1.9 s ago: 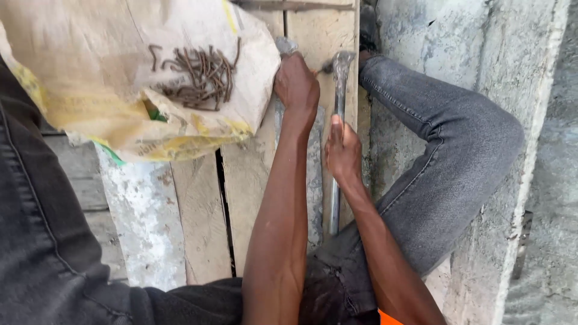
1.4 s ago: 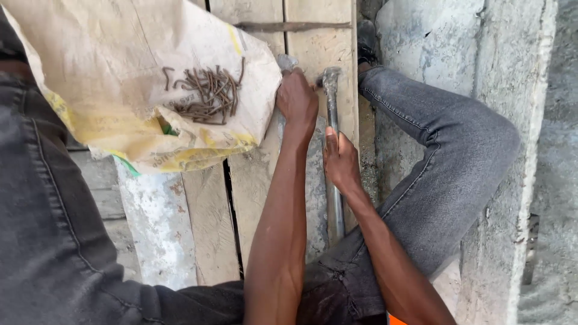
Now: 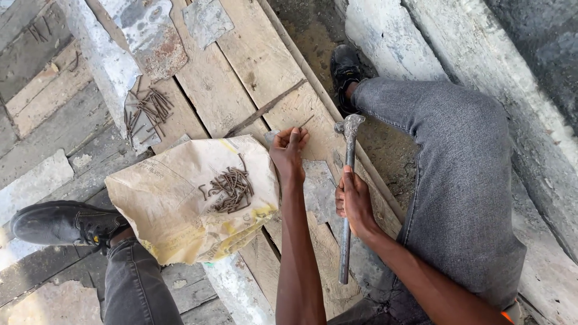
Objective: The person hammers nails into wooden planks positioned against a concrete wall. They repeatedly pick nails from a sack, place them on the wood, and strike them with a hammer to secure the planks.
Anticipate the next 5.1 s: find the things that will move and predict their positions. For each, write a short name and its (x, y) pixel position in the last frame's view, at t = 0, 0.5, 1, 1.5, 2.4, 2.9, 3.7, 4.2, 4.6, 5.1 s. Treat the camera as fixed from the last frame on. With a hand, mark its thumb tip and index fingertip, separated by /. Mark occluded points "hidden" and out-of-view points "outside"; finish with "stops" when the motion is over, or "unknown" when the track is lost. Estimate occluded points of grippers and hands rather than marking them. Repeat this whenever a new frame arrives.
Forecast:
metal claw hammer: (348, 185) (347, 183) (348, 182) (332, 173) (334, 162) (352, 170) (335, 150) (337, 162) (338, 173) (342, 170)
long rusty nail: (305, 123) (307, 130) (308, 130) (302, 132) (303, 130) (301, 133) (305, 134) (304, 135) (306, 133) (309, 135)
left hand: (297, 129)/(296, 129) (294, 138)/(295, 138) (297, 138)/(296, 138) (294, 133)/(294, 137) (292, 130)/(292, 136) (289, 132)/(290, 139) (295, 135)/(294, 142) stops
right hand: (347, 166)/(343, 187) (347, 167)/(343, 186) (346, 167)/(342, 185) (328, 168)/(332, 187) (333, 162)/(337, 184) (346, 159)/(347, 178) (333, 156)/(334, 174) (336, 163)/(339, 182) (330, 169)/(338, 186) (340, 165)/(343, 186)

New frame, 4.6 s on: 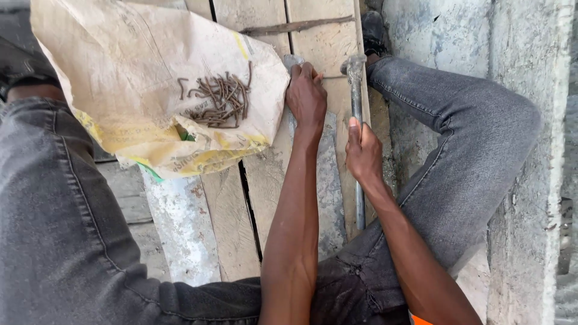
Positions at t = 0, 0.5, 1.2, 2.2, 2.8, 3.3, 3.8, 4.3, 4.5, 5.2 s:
metal claw hammer: (358, 131) (370, 127) (361, 129) (385, 116) (371, 122) (355, 146) (365, 132) (361, 139) (362, 138) (364, 125)
left hand: (322, 72)/(315, 81) (326, 79)/(316, 84) (323, 79)/(315, 86) (322, 87)/(319, 87) (322, 84)/(319, 87) (323, 91)/(318, 88) (323, 88)/(319, 88) (319, 81)/(315, 81) (317, 78)/(314, 80) (319, 83)/(317, 84)
right hand: (353, 122)/(349, 144) (371, 122)/(362, 145) (360, 124)/(353, 148) (385, 120)/(368, 140) (371, 123)/(357, 148) (357, 131)/(350, 151) (364, 125)/(354, 148) stops

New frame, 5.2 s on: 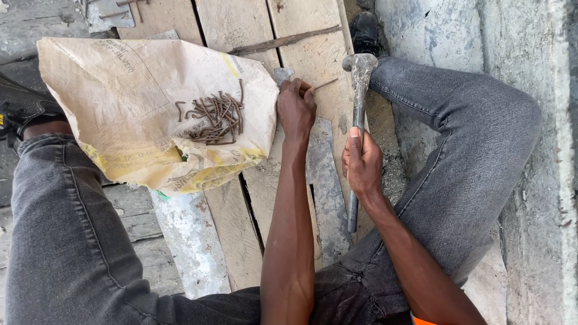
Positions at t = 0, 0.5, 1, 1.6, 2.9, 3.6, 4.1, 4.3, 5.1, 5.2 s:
metal claw hammer: (357, 131) (368, 116) (357, 135) (342, 137) (360, 152) (339, 162) stops
long rusty nail: (324, 85) (324, 85) (322, 84) (319, 87) (325, 90) outside hidden hidden hidden hidden
left hand: (312, 90)/(310, 92) (312, 89)/(309, 93) (308, 90)/(307, 92) (314, 93)/(310, 93) (318, 99)/(315, 101) outside (125, 42)/(108, 54) (174, 105)/(176, 97) (177, 126)/(181, 114) (174, 123)/(177, 110)
right hand: (356, 130)/(348, 152) (367, 120)/(354, 144) (354, 130)/(351, 149) (339, 130)/(334, 146) (361, 133)/(352, 153) (338, 149)/(334, 168) (334, 144)/(331, 164) stops

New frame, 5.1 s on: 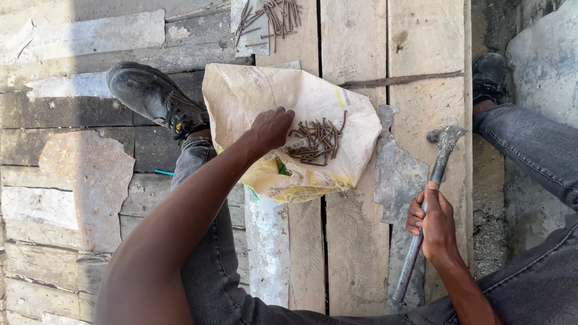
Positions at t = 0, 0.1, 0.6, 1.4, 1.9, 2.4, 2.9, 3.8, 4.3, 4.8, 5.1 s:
metal claw hammer: (428, 200) (428, 201) (427, 199) (425, 198) (424, 200) (420, 205) (434, 206) (450, 198) (450, 196) (440, 185) (443, 185)
curved rusty nail: (344, 121) (344, 121) (344, 121) (344, 121) (344, 121) (345, 115) (430, 141) (443, 121) (434, 129) (426, 128) (425, 130)
left hand: (280, 134)/(285, 124) (278, 131)/(283, 120) (301, 114)/(296, 117) (299, 130)/(293, 130) (334, 110)/(321, 108) (354, 101)/(347, 107) (409, 135)/(410, 131) (426, 129)/(421, 123) (417, 135)/(412, 136) (420, 131)/(414, 134) (425, 133)/(417, 134)
right hand: (434, 185)/(419, 200) (433, 184)/(419, 200) (431, 183)/(418, 199) (429, 182)/(416, 199) (427, 184)/(414, 201) (422, 185)/(414, 204) (444, 184)/(429, 200) (460, 180)/(442, 192) (462, 179)/(441, 193) (437, 169)/(431, 192) (442, 169)/(435, 190)

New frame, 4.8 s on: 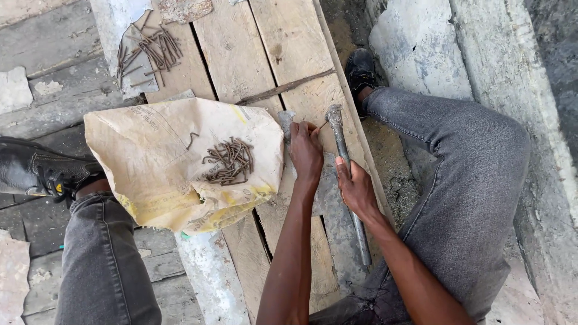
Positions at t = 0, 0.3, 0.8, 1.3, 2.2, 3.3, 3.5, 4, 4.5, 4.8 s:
metal claw hammer: (346, 172) (347, 171) (373, 140) (385, 127) (365, 166) (351, 176) (362, 171) (361, 175) (361, 153) (356, 176)
right hand: (340, 159)/(342, 179) (342, 157)/(343, 177) (373, 144)/(360, 164) (381, 142)/(365, 161) (364, 160)/(357, 181) (340, 170)/(346, 186) (361, 165)/(356, 186) (360, 163)/(355, 183) (359, 158)/(351, 175) (355, 167)/(350, 187)

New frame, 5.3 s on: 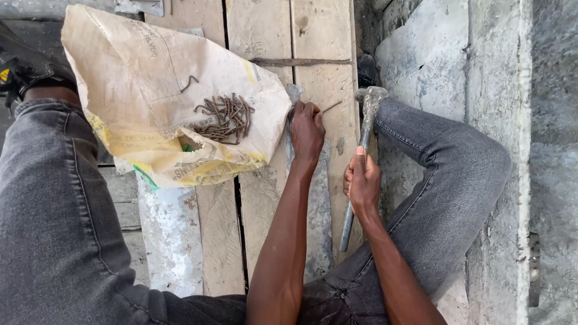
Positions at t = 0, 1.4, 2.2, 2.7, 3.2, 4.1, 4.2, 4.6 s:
metal claw hammer: (361, 158) (346, 158) (332, 177) (331, 172) (329, 174) (326, 171) stops
curved rusty nail: (331, 107) (326, 108) outside outside hidden hidden hidden hidden
left hand: (320, 111)/(318, 113) (322, 117)/(321, 118) outside outside (217, 167)/(198, 155) (207, 151)/(203, 140) (207, 149)/(203, 139) (220, 140)/(221, 129)
right hand: (361, 150)/(351, 170) (346, 142)/(339, 163) (331, 161)/(326, 180) (330, 156)/(325, 176) (329, 154)/(324, 177) (327, 153)/(317, 174) stops

